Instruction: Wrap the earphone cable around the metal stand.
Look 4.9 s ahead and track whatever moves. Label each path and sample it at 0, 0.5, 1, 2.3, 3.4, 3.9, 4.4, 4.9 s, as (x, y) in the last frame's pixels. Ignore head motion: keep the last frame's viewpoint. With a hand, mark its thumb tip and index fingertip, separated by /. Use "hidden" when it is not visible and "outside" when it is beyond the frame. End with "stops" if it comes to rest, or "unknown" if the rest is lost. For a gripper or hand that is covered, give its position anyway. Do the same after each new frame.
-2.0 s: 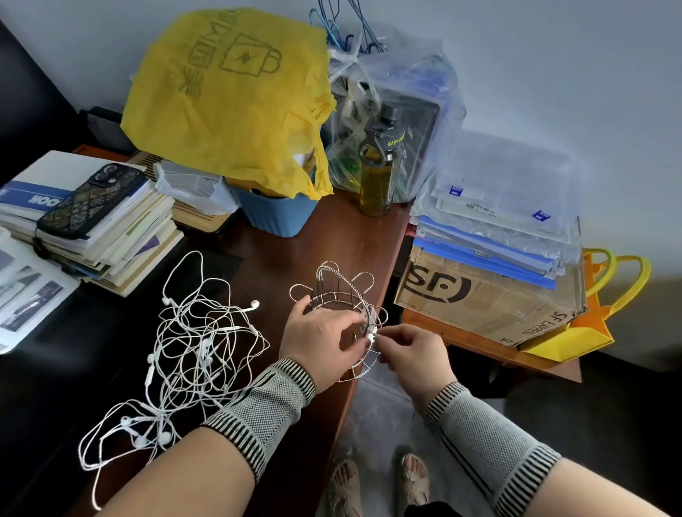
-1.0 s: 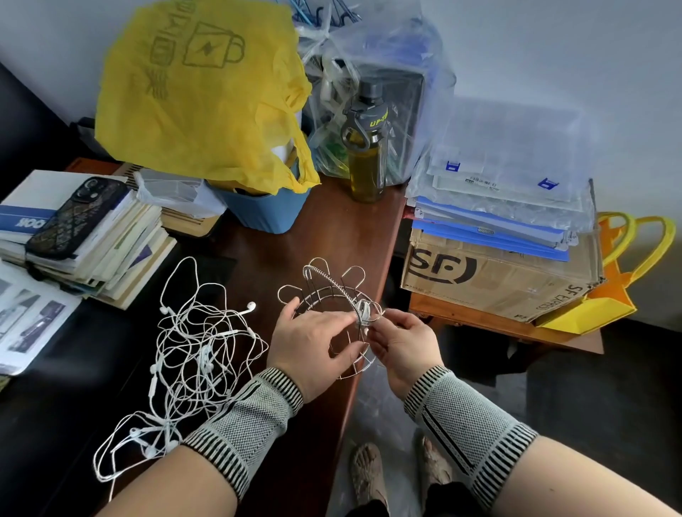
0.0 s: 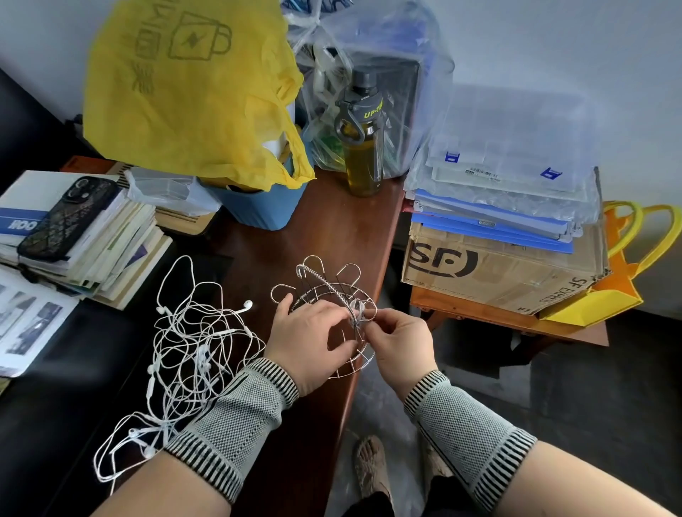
round metal wire stand: (326, 309) (327, 307) (328, 305) (328, 305) (306, 315) (309, 312) stops
white wired earphones: (359, 317) (359, 314) (360, 311) (360, 313) (325, 327) (330, 321) stops
left hand: (360, 337)/(358, 308) (363, 338)/(358, 305) (363, 335)/(357, 305) (364, 335)/(357, 305) (279, 332)/(284, 329) (329, 327)/(329, 323) stops
right hand: (361, 318)/(359, 317) (361, 316)/(360, 311) (360, 313)/(363, 310) (361, 310)/(365, 309) (339, 305)/(341, 318) (326, 303)/(332, 322) (327, 309)/(327, 318) (329, 308)/(328, 318)

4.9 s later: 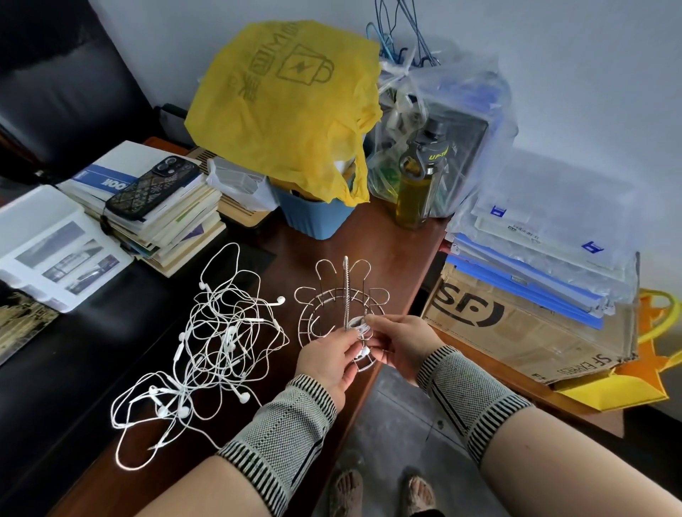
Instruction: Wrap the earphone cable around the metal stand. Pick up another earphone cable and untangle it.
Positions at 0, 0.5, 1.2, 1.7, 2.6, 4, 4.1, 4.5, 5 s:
round metal wire stand: (340, 314) (340, 316) (344, 305) (344, 302) (353, 310) stops
white wired earphones: (360, 330) (355, 330) (338, 322) (336, 322) (334, 317) (319, 299) stops
white wired earphones: hidden hidden hidden hidden hidden (236, 318) (235, 318) (231, 300) (244, 306)
left hand: (356, 334)/(361, 330) (355, 333)/(353, 333) (338, 320)/(340, 313) (336, 320)/(336, 312) (324, 313)/(325, 316) (203, 344)/(194, 331) (207, 339)/(200, 325) (194, 283)/(191, 277) (197, 279)/(199, 279)
right hand: (362, 319)/(360, 327) (374, 298)/(373, 308) (355, 325)/(355, 328) (341, 323)/(339, 324) (374, 321)/(364, 332) (275, 333)/(274, 317) (274, 323)/(272, 307) (263, 298)/(261, 286) (285, 306)/(279, 298)

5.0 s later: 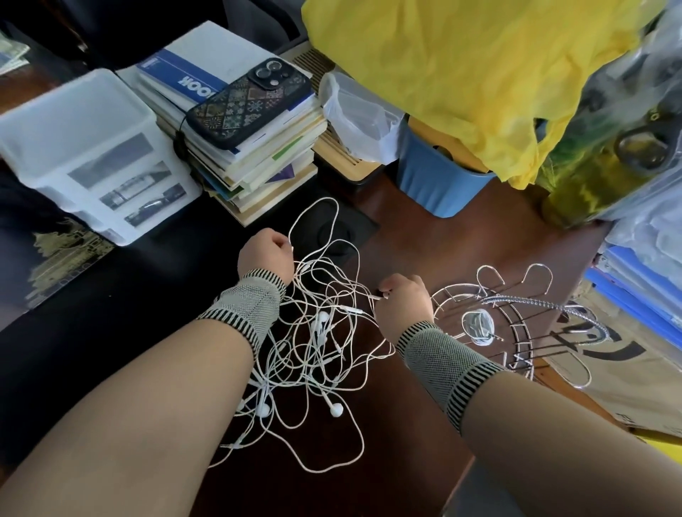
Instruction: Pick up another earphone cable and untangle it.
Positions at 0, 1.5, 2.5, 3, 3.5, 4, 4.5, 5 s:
white wired earphones: (336, 286) (456, 308) (500, 382) (471, 348) (475, 351) (458, 337) (475, 376) (454, 352)
tangled bunch of white earphones: (309, 346) (356, 435) (373, 467) (373, 467) (373, 467) (342, 421) (367, 411) (363, 404)
left hand: (283, 239)/(284, 238) (376, 285)/(379, 295) (569, 355)/(561, 348) (449, 323)/(446, 347) (435, 372)/(421, 388) (370, 348)/(374, 350) (434, 348)/(423, 356) (365, 324)/(357, 310)
right hand: (389, 300)/(378, 284) (619, 360)/(612, 367) (440, 411)/(439, 417) (472, 375)/(486, 390) (533, 353)/(582, 395) (540, 313)/(537, 330) (509, 339)/(515, 359) (528, 316)/(522, 337)

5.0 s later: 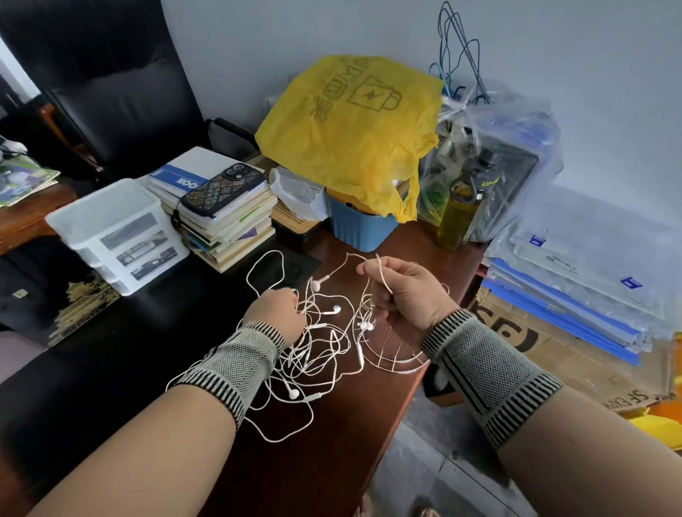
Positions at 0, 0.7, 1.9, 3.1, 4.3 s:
white wired earphones: (350, 309) (354, 333) (403, 333) (387, 344) (391, 322)
tangled bunch of white earphones: (298, 357) outside stops
left hand: (300, 310)/(297, 305) (353, 268)/(364, 272) (430, 283)/(443, 290) (397, 323)/(391, 338) (396, 287)/(392, 309)
right hand: (365, 265)/(360, 274) (347, 356)/(354, 367) (421, 245)/(426, 270) (425, 302)/(423, 296) (413, 295)/(408, 295)

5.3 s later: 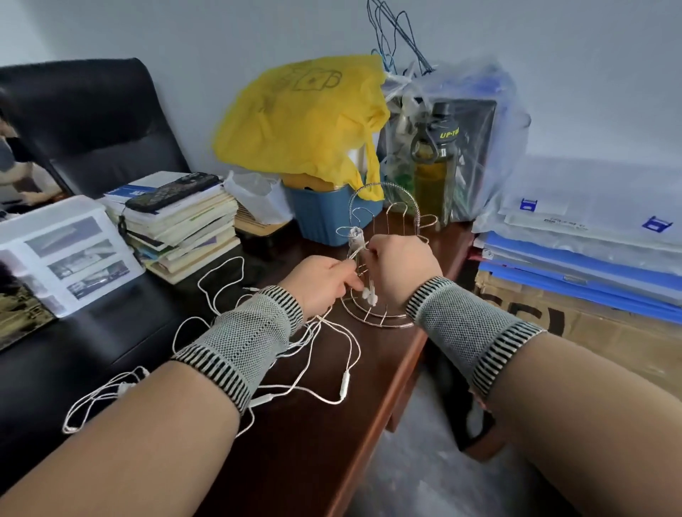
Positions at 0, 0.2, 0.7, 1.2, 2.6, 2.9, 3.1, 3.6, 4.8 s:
white wired earphones: (346, 304) (328, 273) (320, 290) (317, 303) (328, 343) (323, 336) (302, 350) (316, 332) (299, 377)
left hand: (352, 259)/(360, 289) (311, 287)/(309, 309) (299, 309)/(308, 321) (301, 320)/(314, 336) (277, 331)/(275, 344) (264, 324)/(262, 335) (281, 342)/(279, 351) (250, 325)/(252, 336) (259, 329)/(258, 336)
right hand: (363, 246)/(373, 261) (378, 255)/(382, 261) (352, 257)/(368, 284) (348, 261)/(372, 269) (368, 348)/(382, 371) (356, 360)/(378, 362) (308, 366)/(333, 336) (378, 332)/(376, 361) (302, 350)/(327, 319)

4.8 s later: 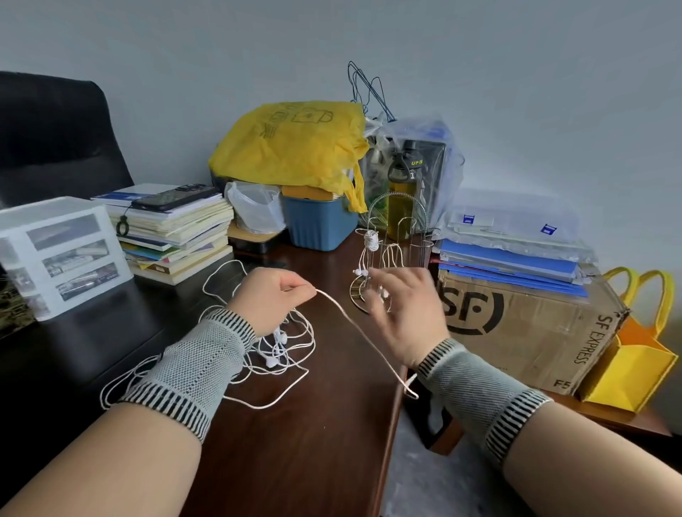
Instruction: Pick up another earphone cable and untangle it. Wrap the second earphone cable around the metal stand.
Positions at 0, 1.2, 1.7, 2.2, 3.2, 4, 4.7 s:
white wired earphones: (352, 322) (358, 270) (336, 288) (364, 291) (420, 336) (404, 281) (399, 282)
left hand: (315, 287)/(315, 292) (283, 281)/(285, 287) (323, 280)/(326, 288) (344, 282)/(347, 293) (383, 260)/(377, 251) (386, 272)/(388, 272) (388, 256)/(386, 247)
right hand: (368, 287)/(371, 275) (394, 265)/(388, 280) (331, 291)/(330, 281) (368, 292)/(361, 266) (478, 277)/(470, 281) (408, 286)/(404, 294) (405, 290)/(394, 305)

